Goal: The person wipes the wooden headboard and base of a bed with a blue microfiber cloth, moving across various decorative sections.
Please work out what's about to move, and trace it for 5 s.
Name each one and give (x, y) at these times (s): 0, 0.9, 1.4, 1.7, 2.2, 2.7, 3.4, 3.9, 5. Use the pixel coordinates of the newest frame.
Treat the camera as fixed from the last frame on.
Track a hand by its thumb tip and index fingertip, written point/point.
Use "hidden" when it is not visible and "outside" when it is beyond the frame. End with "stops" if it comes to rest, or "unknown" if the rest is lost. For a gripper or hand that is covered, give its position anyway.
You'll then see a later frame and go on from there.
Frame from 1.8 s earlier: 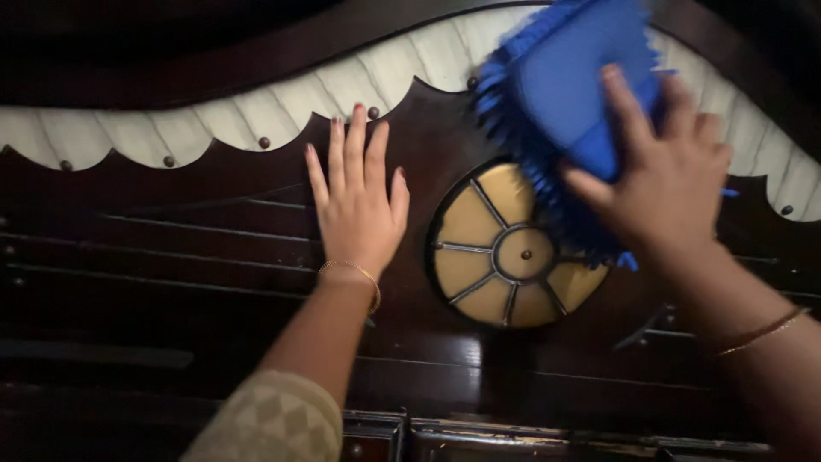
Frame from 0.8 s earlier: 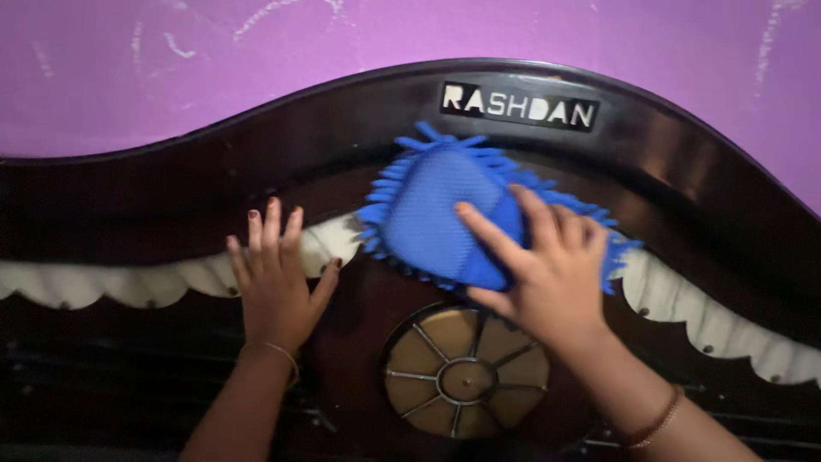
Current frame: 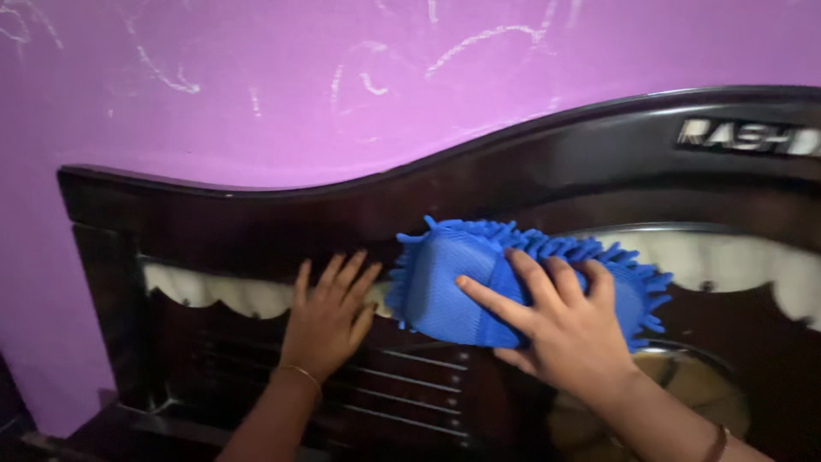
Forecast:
blue microfiber sponge cloth: (523, 290) (582, 267) (468, 304) (392, 307) (241, 282) (226, 348) (217, 371) (216, 382) (354, 437)
left hand: (372, 304)/(375, 260) (336, 291)/(324, 253) (284, 293)/(270, 259) (257, 289)/(244, 259) (156, 317)/(140, 294) (149, 339)/(126, 327) (141, 336)/(114, 328) (157, 335)/(132, 330) (211, 405)/(228, 397)
right hand: (499, 348)/(455, 277) (554, 326)/(531, 261) (436, 346)/(409, 287) (366, 348)/(326, 284) (220, 322)/(188, 259) (197, 391)/(179, 334) (192, 405)/(188, 365) (189, 413)/(190, 369) outside/(351, 427)

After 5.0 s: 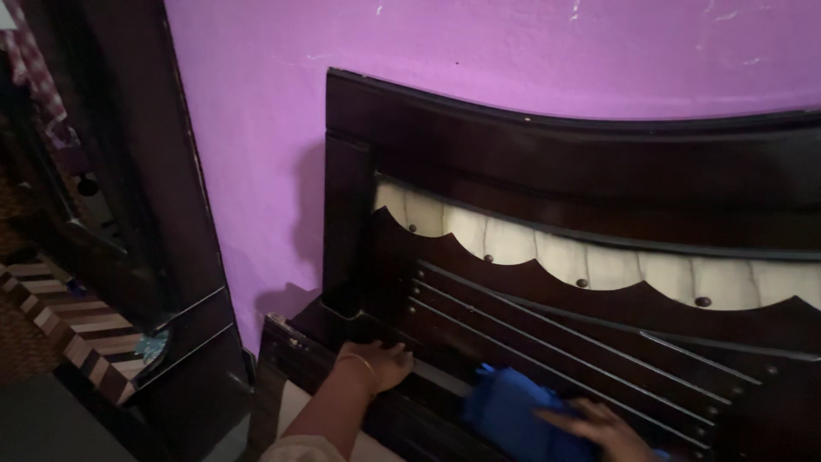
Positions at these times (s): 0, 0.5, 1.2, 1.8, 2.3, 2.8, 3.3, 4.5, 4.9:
blue microfiber sponge cloth: (545, 424) (549, 435) outside outside outside (494, 399) (462, 387) (402, 350) (458, 383)
steel ruler: (430, 375) (430, 375) (430, 375) (430, 375) (430, 375) (372, 344) (313, 312) hidden hidden
left hand: (404, 365)/(410, 354) (459, 344)/(440, 332) (479, 353)/(473, 308) (486, 359)/(475, 308) (461, 341)/(438, 301) (383, 300)/(347, 276) (383, 304)/(351, 282) (370, 295)/(339, 279) (336, 298)/(303, 300)
right hand: outside/(538, 410) outside/(529, 417) outside outside outside (478, 438)/(467, 376) (442, 420)/(434, 361) (381, 371)/(388, 332) (458, 419)/(447, 365)

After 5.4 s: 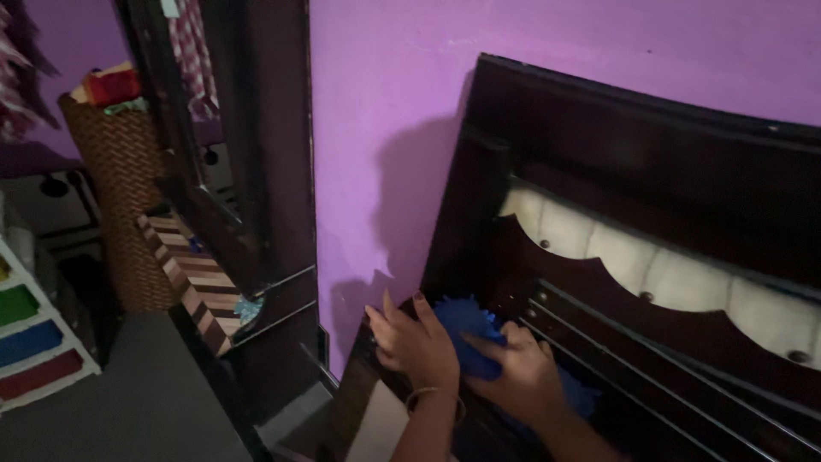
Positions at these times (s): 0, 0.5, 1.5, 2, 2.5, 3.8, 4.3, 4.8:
blue microfiber sponge cloth: (494, 355) (435, 305) outside outside outside outside outside outside
left hand: (417, 298)/(383, 295) (410, 317)/(379, 301) (521, 362)/(498, 310) (702, 461)/(706, 387) outside/(716, 403) outside/(782, 459) outside outside
right hand: (473, 388)/(465, 332) (415, 320)/(402, 295) outside outside outside outside outside outside

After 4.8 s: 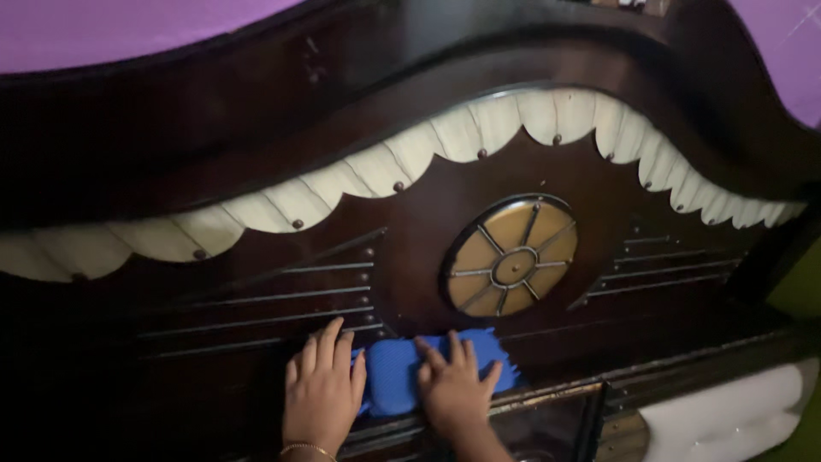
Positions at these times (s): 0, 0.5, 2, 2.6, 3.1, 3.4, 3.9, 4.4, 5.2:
blue microfiber sponge cloth: (434, 370) (573, 343) (696, 320) (699, 321) outside (801, 339) (787, 364) outside outside
left hand: (365, 357)/(348, 331) (474, 355)/(448, 317) (705, 340)/(675, 300) (721, 335)/(700, 290) (728, 332)/(705, 287) (742, 344)/(724, 300) (760, 357)/(763, 317) (755, 360)/(755, 329) (754, 363)/(752, 330)
right hand: (424, 371)/(426, 337) (573, 334)/(580, 310) (700, 302)/(715, 290) (721, 303)/(729, 295) outside outside (757, 369)/(804, 364) outside (810, 351)/outside

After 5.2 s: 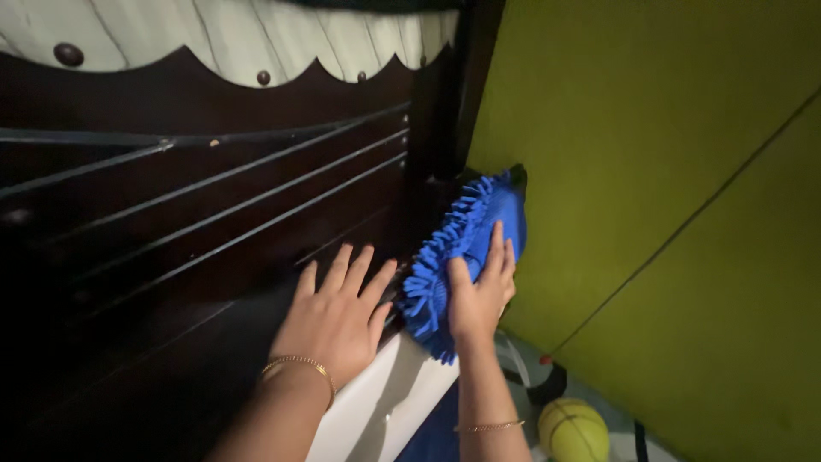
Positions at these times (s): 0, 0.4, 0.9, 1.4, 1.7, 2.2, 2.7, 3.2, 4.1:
blue microfiber sponge cloth: (468, 263) (516, 227) (454, 298) (464, 292) (521, 252) (523, 259) (472, 272) (465, 288) (512, 257)
left hand: (387, 307)/(391, 258) (390, 311)/(391, 261) (382, 317)/(391, 258) (397, 335)/(408, 265) (428, 338)/(419, 264) (392, 306)/(380, 235) (414, 319)/(397, 253) (426, 340)/(411, 267) (457, 342)/(483, 299)
right hand: (453, 260)/(502, 224) (514, 204)/(548, 186) (436, 315)/(479, 260) (447, 302)/(485, 250) (510, 239)/(545, 206) (535, 237)/(547, 218) (475, 274)/(503, 255) (471, 299)/(496, 270) (516, 262)/(530, 226)

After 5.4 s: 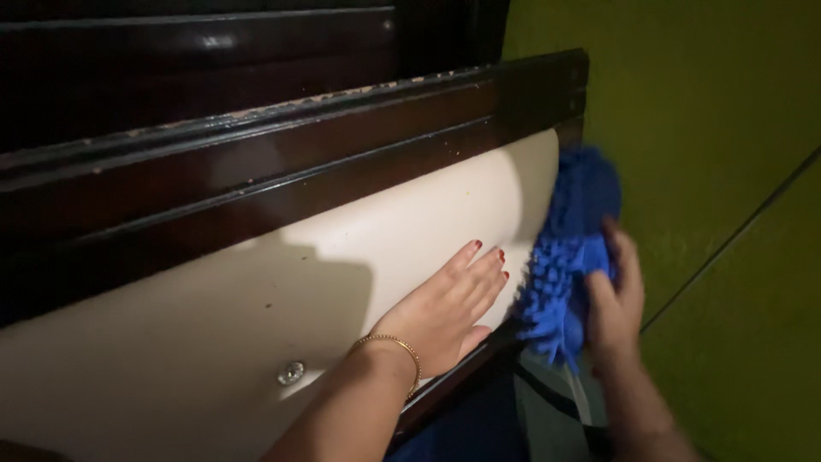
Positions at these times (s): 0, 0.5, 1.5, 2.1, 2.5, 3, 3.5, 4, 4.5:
blue microfiber sponge cloth: (571, 254) (567, 230) outside (49, 454) outside outside outside (272, 427) outside
left hand: (486, 335)/(502, 269) (481, 336)/(495, 272) outside outside outside outside outside outside outside
right hand: (592, 270)/(608, 221) (583, 239)/(605, 192) outside outside outside outside outside outside outside

